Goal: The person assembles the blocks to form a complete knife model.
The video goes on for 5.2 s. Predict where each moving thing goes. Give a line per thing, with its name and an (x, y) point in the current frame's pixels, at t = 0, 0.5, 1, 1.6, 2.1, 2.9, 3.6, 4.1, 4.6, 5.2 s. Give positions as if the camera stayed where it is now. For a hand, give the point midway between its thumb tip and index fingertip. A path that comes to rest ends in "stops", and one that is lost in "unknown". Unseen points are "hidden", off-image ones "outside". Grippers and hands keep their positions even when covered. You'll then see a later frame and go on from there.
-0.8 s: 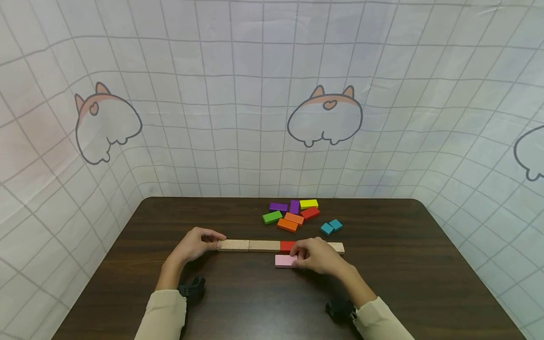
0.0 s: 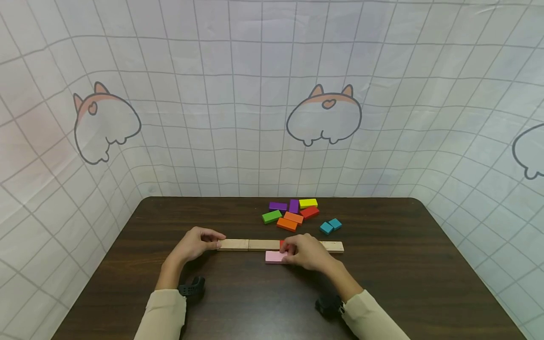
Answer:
bright orange block: (287, 225) (287, 225) (287, 225) (287, 225) (287, 225) (287, 225) (288, 229) (288, 227) (289, 224) (295, 245)
right hand: (282, 253) (276, 251) (274, 251) (274, 251) (278, 249) (293, 225) (293, 226) (292, 225) (293, 224) (300, 243)

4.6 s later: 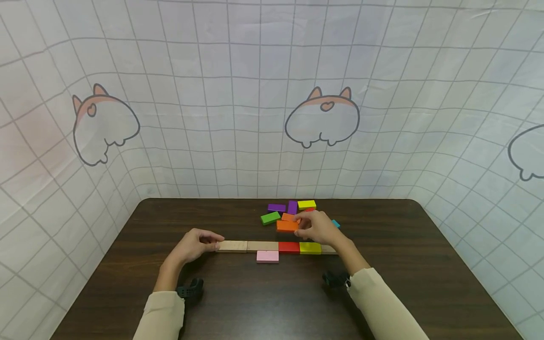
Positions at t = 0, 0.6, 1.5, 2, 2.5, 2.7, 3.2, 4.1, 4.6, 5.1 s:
bright orange block: (287, 226) (294, 247) (296, 258) (296, 259) (296, 260) (295, 260) (294, 258) (290, 256) stops
right hand: (292, 226) (299, 245) (301, 255) (301, 256) (301, 256) (300, 256) (299, 254) stops

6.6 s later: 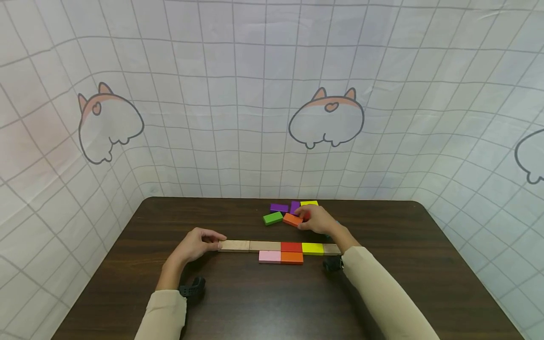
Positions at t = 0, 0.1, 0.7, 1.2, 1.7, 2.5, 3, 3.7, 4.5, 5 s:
light orange block: (293, 220) (293, 221) (292, 227) (294, 227) (300, 228) (318, 255) (318, 260) (318, 260) (314, 258) (314, 258)
right hand: (294, 219) (294, 219) (293, 225) (295, 225) (302, 227) (318, 251) (318, 256) stops

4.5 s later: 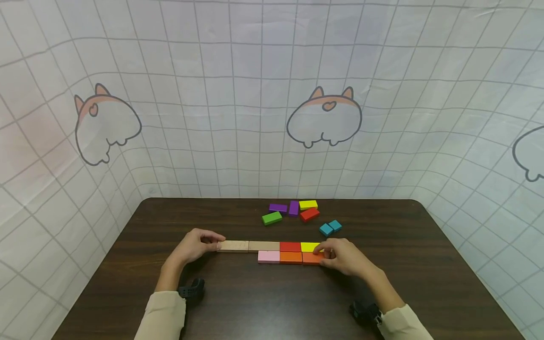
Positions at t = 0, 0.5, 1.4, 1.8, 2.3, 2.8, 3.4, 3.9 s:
red block: (309, 214) (309, 214) (309, 214) (309, 214) (309, 214) (309, 216) (306, 216) (311, 228)
right hand: (314, 254) (314, 254) (318, 244) (320, 222) (314, 210) (310, 212) (307, 214) (312, 228)

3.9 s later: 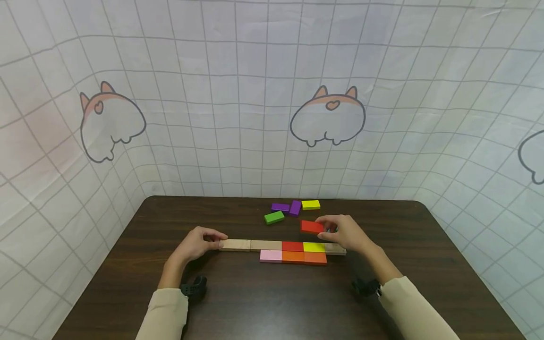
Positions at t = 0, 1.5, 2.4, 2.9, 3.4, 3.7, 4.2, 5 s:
red block: (313, 228) (288, 270) (283, 272) (277, 267) (272, 266) stops
right hand: (314, 228) (293, 268) (287, 267) (281, 264) (277, 263) (276, 263) (276, 263) (290, 233)

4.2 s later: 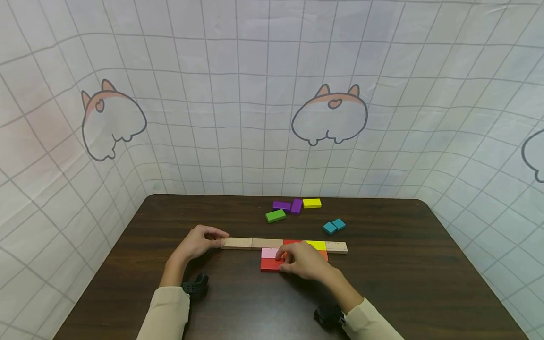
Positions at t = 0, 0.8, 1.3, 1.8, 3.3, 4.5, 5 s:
yellow block: (312, 203) (312, 203) (312, 203) (312, 203) (321, 234) (309, 267) (305, 268)
right hand: (277, 261) (292, 232) (308, 204) (313, 202) (323, 233) (311, 263) (309, 263)

